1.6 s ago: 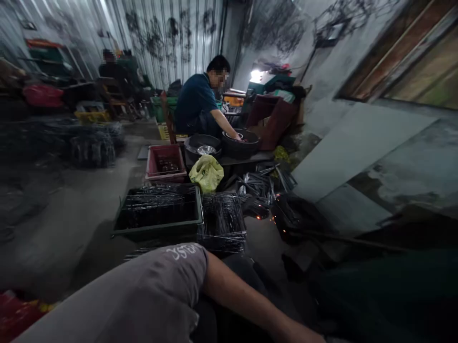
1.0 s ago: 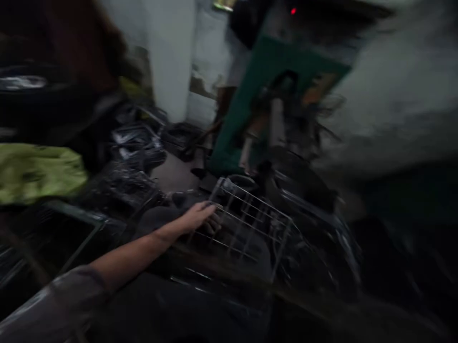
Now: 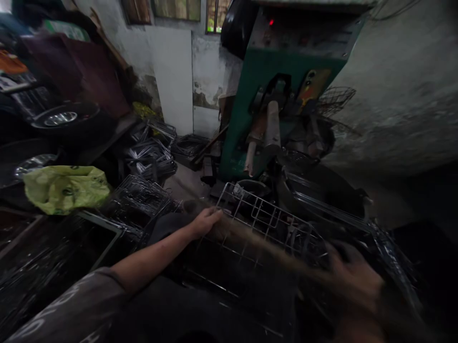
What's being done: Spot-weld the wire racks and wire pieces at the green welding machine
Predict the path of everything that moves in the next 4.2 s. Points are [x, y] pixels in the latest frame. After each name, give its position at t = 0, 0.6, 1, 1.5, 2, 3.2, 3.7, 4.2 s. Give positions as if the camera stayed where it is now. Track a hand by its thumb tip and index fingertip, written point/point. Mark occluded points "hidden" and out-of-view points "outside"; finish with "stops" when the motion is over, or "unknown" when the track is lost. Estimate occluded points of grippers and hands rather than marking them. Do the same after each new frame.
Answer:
wire grid rack: [250, 246] [240, 238] [238, 235] [237, 228] [240, 221] [243, 216] [242, 217] [237, 222]
left hand: [224, 211]/[229, 212] [219, 210]/[226, 213] [219, 210]/[225, 213] [219, 192]/[226, 198] [222, 187]/[230, 193] [223, 183]/[231, 189] [222, 184]/[229, 190] [203, 185]/[210, 189]
right hand: [327, 243]/[324, 241] [267, 207]/[265, 207] [264, 208]/[263, 206] [263, 189]/[261, 189] [264, 185]/[262, 185] [267, 180]/[263, 180] [281, 184]/[283, 179] [281, 212]/[281, 217]

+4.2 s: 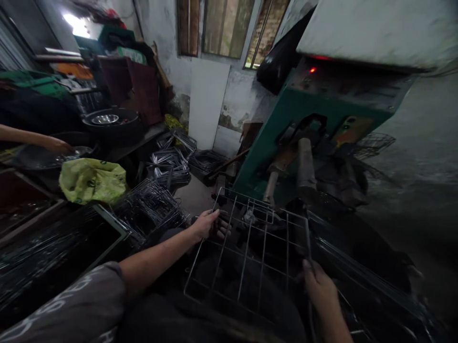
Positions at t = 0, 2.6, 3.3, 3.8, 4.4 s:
wire grid rack: [250, 259] [248, 276] [248, 270] stops
left hand: [222, 209]/[227, 214] [222, 233]/[222, 237] stops

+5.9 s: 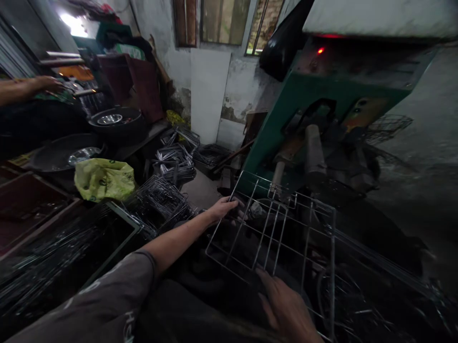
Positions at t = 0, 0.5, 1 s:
right hand: [266, 292]/[255, 271] [270, 281]/[260, 262] [271, 282]/[259, 263]

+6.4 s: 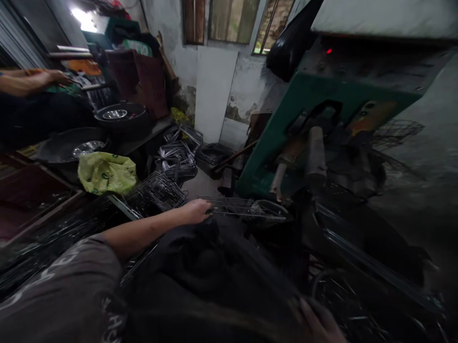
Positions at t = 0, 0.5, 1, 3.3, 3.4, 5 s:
wire grid rack: [247, 208] [257, 218] [255, 215] [270, 205] [270, 205] [259, 204]
left hand: [211, 214]/[209, 215] [221, 218]/[220, 218] [220, 217]/[218, 217] [239, 208]/[238, 210] [239, 208]/[239, 210] [238, 208]/[230, 208]

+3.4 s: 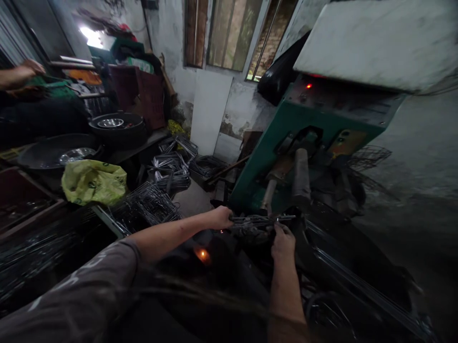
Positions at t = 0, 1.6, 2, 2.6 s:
wire grid rack: [261, 222] [251, 220] [254, 224] [272, 231]
left hand: [231, 224]/[230, 226] [229, 224]/[222, 223] [231, 222]/[223, 223] [241, 230]/[232, 227]

